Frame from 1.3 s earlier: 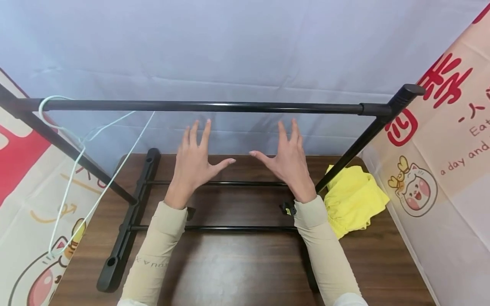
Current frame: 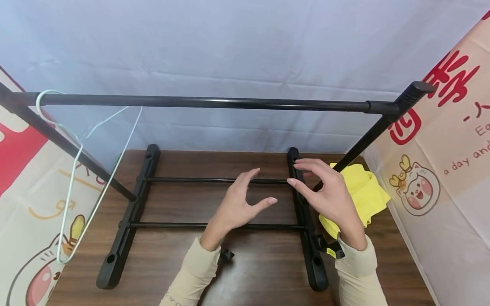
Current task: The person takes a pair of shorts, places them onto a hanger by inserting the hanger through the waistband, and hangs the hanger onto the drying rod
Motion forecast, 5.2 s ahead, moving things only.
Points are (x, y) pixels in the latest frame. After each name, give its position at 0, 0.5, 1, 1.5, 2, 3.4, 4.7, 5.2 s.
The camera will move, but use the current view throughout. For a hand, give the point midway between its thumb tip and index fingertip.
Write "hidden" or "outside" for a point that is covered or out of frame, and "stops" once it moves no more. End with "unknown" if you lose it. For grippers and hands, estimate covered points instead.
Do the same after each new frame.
yellow shorts: (361, 192) (361, 192) (361, 192) (361, 192) (351, 190) (349, 198) (398, 179) hidden
left hand: (273, 184) (297, 202) (327, 214) (348, 206) (348, 186) (347, 185) (386, 180) (391, 187)
right hand: (299, 176) (336, 185) (365, 186) (379, 178) (383, 176) (364, 186) (414, 188) unknown

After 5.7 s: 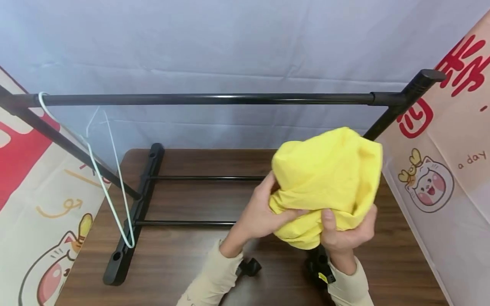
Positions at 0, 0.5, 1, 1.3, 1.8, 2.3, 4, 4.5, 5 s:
yellow shorts: (325, 183) (283, 194) (256, 216) (246, 208) (239, 203) (250, 199) hidden (241, 217) (251, 211)
left hand: (307, 192) (247, 183) (253, 193) (229, 174) (230, 182) (218, 189) unknown
right hand: (346, 199) (312, 182) (270, 186) (281, 178) (258, 196) (273, 190) (288, 203) (269, 205) (296, 171)

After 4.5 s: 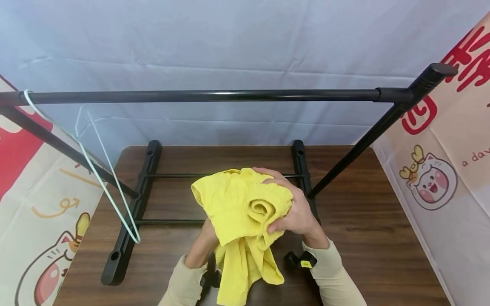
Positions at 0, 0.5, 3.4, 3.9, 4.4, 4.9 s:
yellow shorts: (241, 218) (251, 211) (223, 207) (216, 202) (224, 199) (237, 199)
right hand: (269, 205) (297, 170) (244, 203) (253, 228) (268, 192) (261, 182)

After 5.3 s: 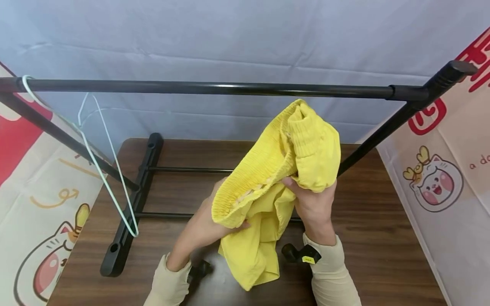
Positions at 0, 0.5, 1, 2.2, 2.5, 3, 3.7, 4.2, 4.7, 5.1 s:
yellow shorts: (268, 187) (254, 203) (238, 205) (232, 206) (227, 181) (224, 174) (241, 195) (238, 193) (236, 147) (245, 172)
left hand: (249, 201) (246, 201) (221, 189) (195, 169) (153, 139) (179, 148) (214, 214) (189, 181) unknown
right hand: (303, 168) (277, 181) (283, 176) (306, 172) unknown

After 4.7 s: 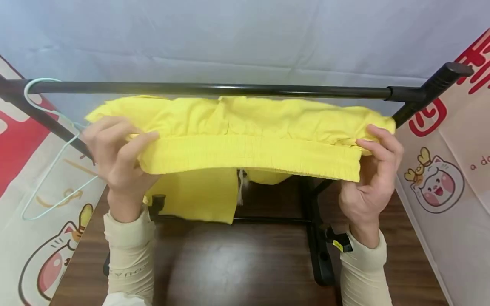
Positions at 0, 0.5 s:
yellow shorts: (237, 146) (247, 171)
right hand: (350, 148) (340, 155)

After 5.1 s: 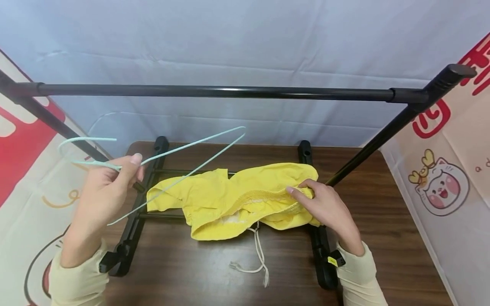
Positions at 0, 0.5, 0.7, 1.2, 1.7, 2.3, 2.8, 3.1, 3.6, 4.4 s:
yellow shorts: (239, 200) (239, 200) (239, 200) (239, 200) (241, 195) (244, 192) (245, 200) (246, 202) (248, 200) (253, 199)
mint green wire hanger: (136, 166) (182, 179) (209, 201) (232, 206) (231, 213) (234, 211) (243, 211) (251, 216) (266, 207) (309, 192)
left hand: (147, 167) (181, 192) (204, 203) (227, 208) (231, 221) (228, 222) (239, 220) (245, 222) (220, 191) (187, 180)
right hand: (298, 188) (296, 188) (296, 188) (296, 190) (305, 194) (332, 193) (302, 210) (293, 224) (304, 217) (342, 212)

